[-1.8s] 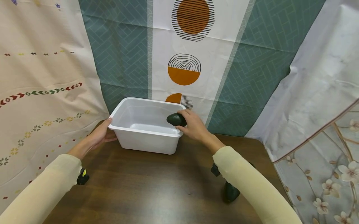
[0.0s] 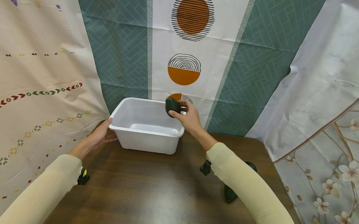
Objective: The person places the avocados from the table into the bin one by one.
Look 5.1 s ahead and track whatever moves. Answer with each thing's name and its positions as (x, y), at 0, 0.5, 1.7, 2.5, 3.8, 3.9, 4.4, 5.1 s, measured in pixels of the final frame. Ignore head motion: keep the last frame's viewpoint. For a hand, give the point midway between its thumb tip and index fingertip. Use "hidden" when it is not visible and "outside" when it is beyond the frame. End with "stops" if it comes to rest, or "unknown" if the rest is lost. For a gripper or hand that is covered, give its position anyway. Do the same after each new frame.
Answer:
dark green avocado: (173, 107) (177, 106) (179, 109) (179, 110) hidden hidden hidden hidden
right hand: (172, 107) (176, 106) (178, 109) (179, 109) (188, 113) (189, 115) (192, 123) (200, 130)

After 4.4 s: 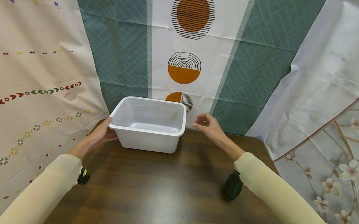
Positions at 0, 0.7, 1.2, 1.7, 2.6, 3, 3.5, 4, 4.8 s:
dark green avocado: (250, 170) (250, 170) (250, 170) (250, 170) (250, 170) (250, 170) (247, 172) (246, 171) (242, 168)
right hand: (193, 122) (200, 129) (213, 133) (224, 137) (237, 153) (247, 161) (248, 166) (245, 167) (240, 167)

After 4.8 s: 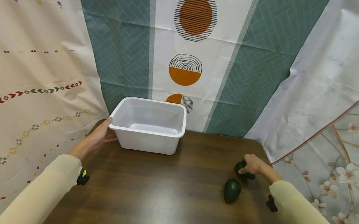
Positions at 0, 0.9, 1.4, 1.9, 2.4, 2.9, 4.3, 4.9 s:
dark green avocado: (245, 170) (244, 171) (243, 170) (244, 170) (237, 167) (219, 156) (196, 146) (194, 141)
right hand: (239, 169) (238, 169) (238, 168) (237, 167) (231, 165) (214, 155) (192, 146) (189, 142)

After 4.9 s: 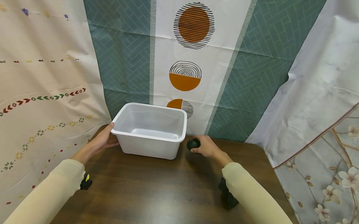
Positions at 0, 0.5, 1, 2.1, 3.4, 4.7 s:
dark green avocado: (194, 145) (194, 137) (195, 132) (196, 124) (188, 121) (173, 116)
right hand: (190, 145) (190, 137) (191, 132) (192, 124) (183, 120) (167, 116)

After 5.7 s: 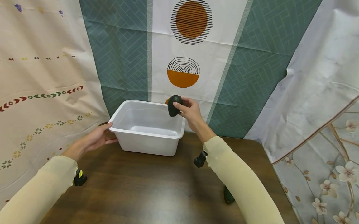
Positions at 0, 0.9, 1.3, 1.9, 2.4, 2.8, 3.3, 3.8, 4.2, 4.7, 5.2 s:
dark green avocado: (175, 106) (176, 109) (169, 132) stops
right hand: (174, 101) (177, 105) (179, 107) (180, 114) (184, 119) (183, 122) (185, 127) (190, 131) (193, 137) (199, 146) (208, 155)

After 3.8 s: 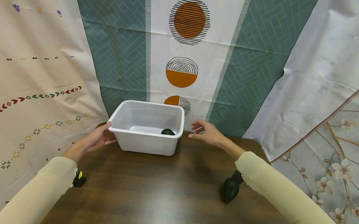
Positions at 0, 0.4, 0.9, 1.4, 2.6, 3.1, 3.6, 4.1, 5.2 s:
dark green avocado: (231, 190) (231, 190) (231, 190) (231, 190) (231, 190) (232, 190) (217, 173) (209, 167) (207, 165)
right hand: (189, 130) (192, 137) (198, 145) (206, 154) (226, 183) (230, 188) (216, 172) (209, 167) (207, 169)

